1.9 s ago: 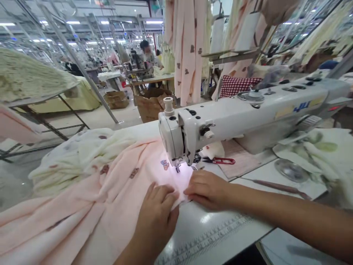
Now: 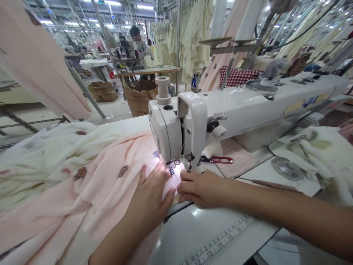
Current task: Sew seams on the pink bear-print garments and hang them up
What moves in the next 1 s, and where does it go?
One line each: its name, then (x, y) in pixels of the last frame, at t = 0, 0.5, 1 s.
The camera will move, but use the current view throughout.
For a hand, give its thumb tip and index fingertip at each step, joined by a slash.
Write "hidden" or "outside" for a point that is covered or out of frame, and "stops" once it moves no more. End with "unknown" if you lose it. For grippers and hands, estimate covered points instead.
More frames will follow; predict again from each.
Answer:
left hand: (168, 187)/(171, 181) (173, 190)/(177, 193) (163, 172)/(161, 180)
right hand: (180, 197)/(182, 194) (185, 166)/(185, 172) (189, 166)/(188, 168)

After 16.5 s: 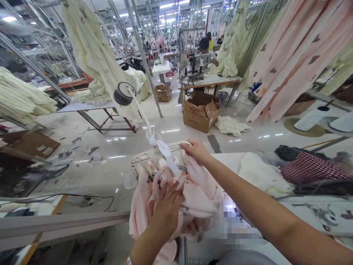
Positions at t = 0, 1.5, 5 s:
left hand: (176, 203)/(182, 203) (171, 174)/(182, 160) unknown
right hand: (180, 144)/(186, 150) (203, 137)/(205, 149) unknown

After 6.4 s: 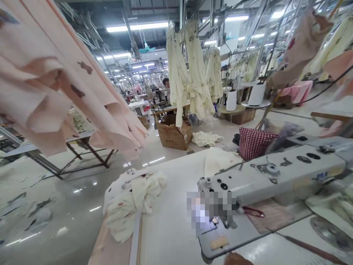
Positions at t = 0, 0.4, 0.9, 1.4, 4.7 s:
right hand: outside/(209, 263) outside unknown

